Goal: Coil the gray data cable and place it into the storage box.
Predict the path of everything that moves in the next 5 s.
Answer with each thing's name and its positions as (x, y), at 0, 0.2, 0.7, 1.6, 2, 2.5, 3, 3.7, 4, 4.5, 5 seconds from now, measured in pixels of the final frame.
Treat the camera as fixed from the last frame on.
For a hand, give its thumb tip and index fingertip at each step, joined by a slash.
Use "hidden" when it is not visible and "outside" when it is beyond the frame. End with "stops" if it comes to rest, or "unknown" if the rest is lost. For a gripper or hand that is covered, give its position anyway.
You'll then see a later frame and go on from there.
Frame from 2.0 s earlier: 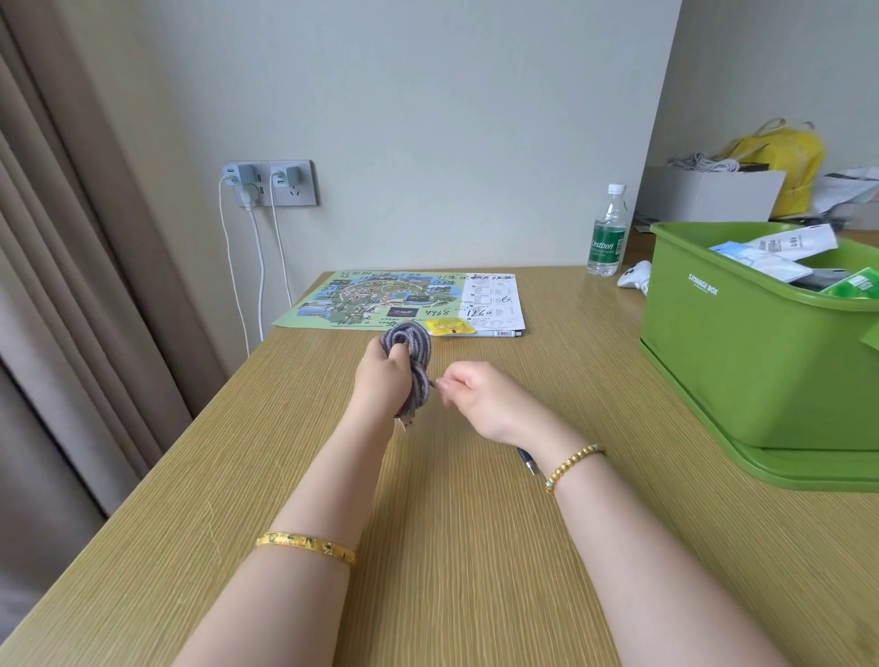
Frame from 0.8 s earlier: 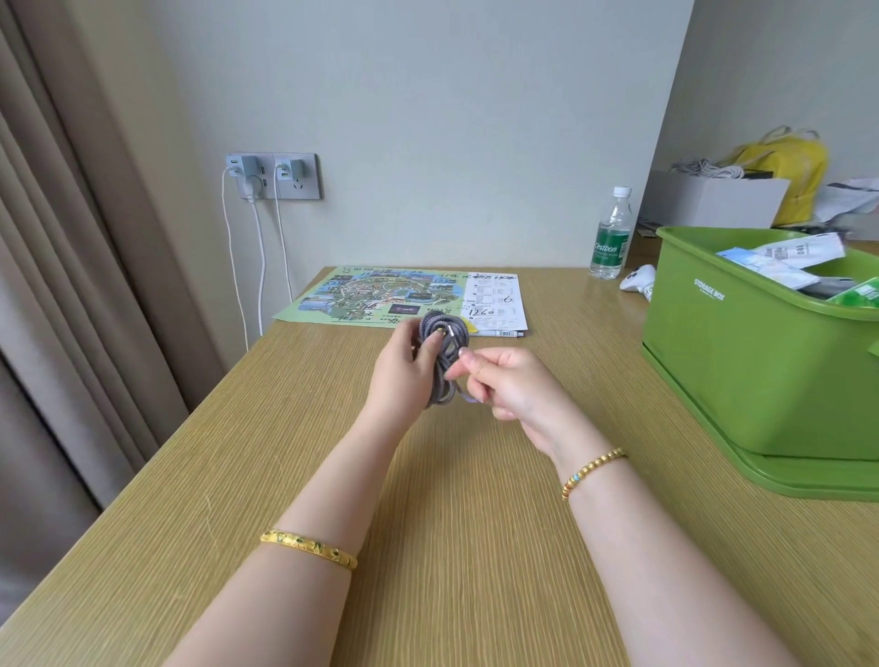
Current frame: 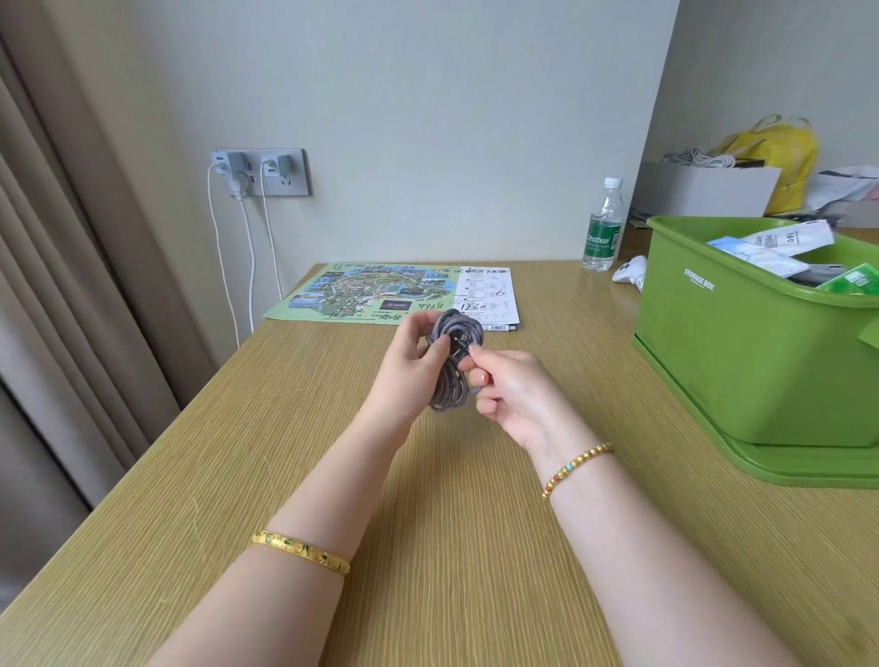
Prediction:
gray data cable: (455, 358) (457, 359) (454, 360) (483, 364) (470, 353) (449, 347) (458, 359) (478, 351) (475, 347) (500, 304) (792, 157)
left hand: (445, 334)/(450, 316) (450, 337)/(456, 315) (441, 338)/(445, 314) (506, 408)/(481, 328) (491, 379)/(474, 343) (448, 324)/(452, 334) (451, 327)/(474, 343) (466, 348)/(479, 350) (456, 338)/(468, 339) (482, 321)/(515, 297) (724, 204)/(769, 180)
right hand: (467, 347)/(461, 367) (471, 343)/(466, 379) (468, 338)/(474, 353) (492, 348)/(504, 335) (475, 342)/(463, 338) (492, 324)/(485, 311) (483, 328)/(484, 325) (528, 302)/(527, 308) (547, 315)/(537, 318) (488, 313)/(495, 292) (776, 180)/(795, 144)

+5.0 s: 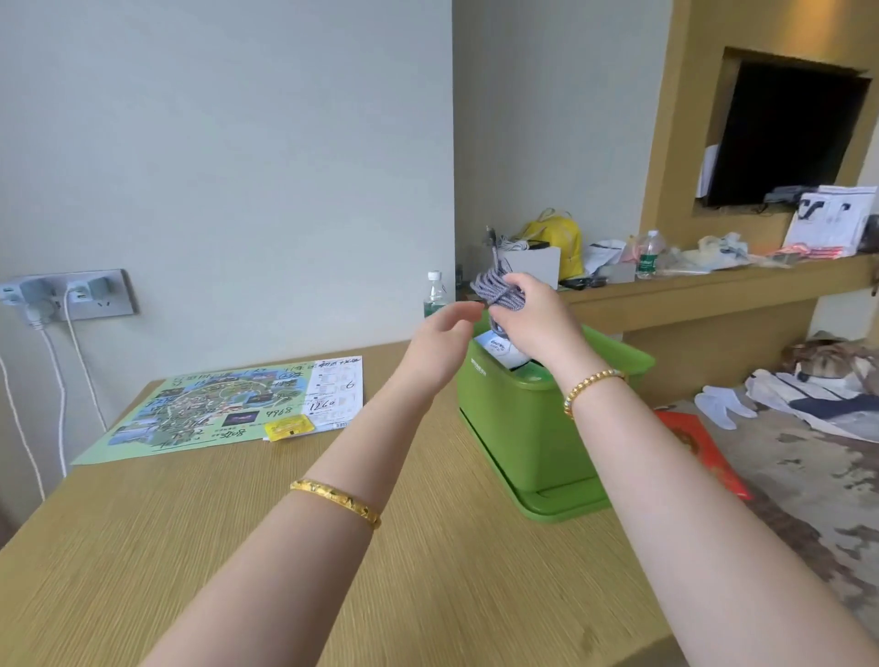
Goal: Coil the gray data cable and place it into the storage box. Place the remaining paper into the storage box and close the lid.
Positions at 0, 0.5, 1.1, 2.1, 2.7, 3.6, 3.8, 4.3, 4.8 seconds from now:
gray data cable: (496, 289) (518, 373) stops
small yellow packet: (288, 428) (288, 428) (266, 426) (276, 418) (469, 291) (267, 411) stops
white pen: hidden hidden (334, 421) (311, 448) (499, 276) (334, 397) stops
green storage box: (543, 413) (543, 413) (543, 413) (543, 413) (543, 413) (548, 405) (550, 405) (478, 386) (307, 463)
left hand: (459, 326)/(486, 305) (459, 354)/(487, 342) (308, 422)/(307, 394) (260, 429)/(270, 430) (440, 309)/(448, 292) (508, 357)/(457, 343) (511, 366)/(450, 339) (430, 355)/(388, 310) (224, 410)/(188, 381)
right hand: (491, 305)/(502, 276) (533, 354)/(512, 363) (364, 408)/(351, 384) (331, 445)/(337, 442) (521, 293)/(511, 282) (616, 340)/(655, 331) (621, 363)/(623, 350) (565, 357)/(557, 315) (409, 373)/(400, 357)

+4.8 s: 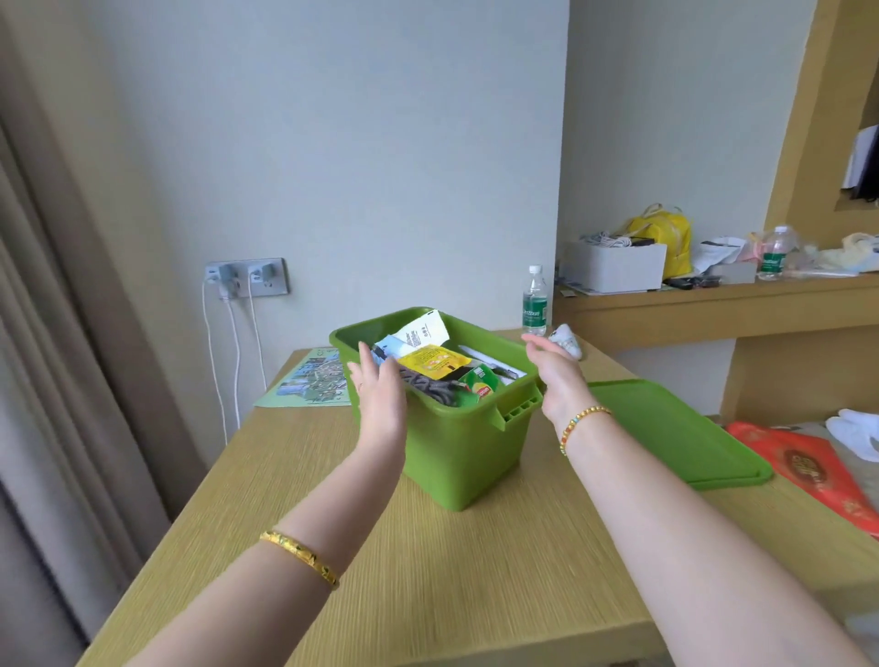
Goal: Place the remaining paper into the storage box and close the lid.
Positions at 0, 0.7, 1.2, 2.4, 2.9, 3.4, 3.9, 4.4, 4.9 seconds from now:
green storage box: (445, 410) (416, 415) (439, 405) (438, 403) (438, 403) (438, 403) (441, 404) (437, 400) (373, 334)
green box lid: (666, 430) (666, 430) (668, 430) (435, 246) (448, 291) (433, 330) (434, 343) (432, 339) (372, 289)
left hand: (392, 360)/(363, 338) (458, 393)/(423, 390) (523, 371)/(487, 356) (361, 243)/(343, 231) (335, 286)/(329, 271) (329, 346)/(331, 327) (334, 358)/(332, 330) (348, 358)/(317, 343) (309, 301)/(297, 284)
right hand: (526, 347)/(517, 334) (545, 362)/(531, 369) (610, 450)/(610, 437) (512, 267)/(533, 255) (544, 261)/(558, 282) (514, 320)/(509, 325) (507, 325)/(506, 342) (511, 340)/(504, 339) (446, 305)/(437, 303)

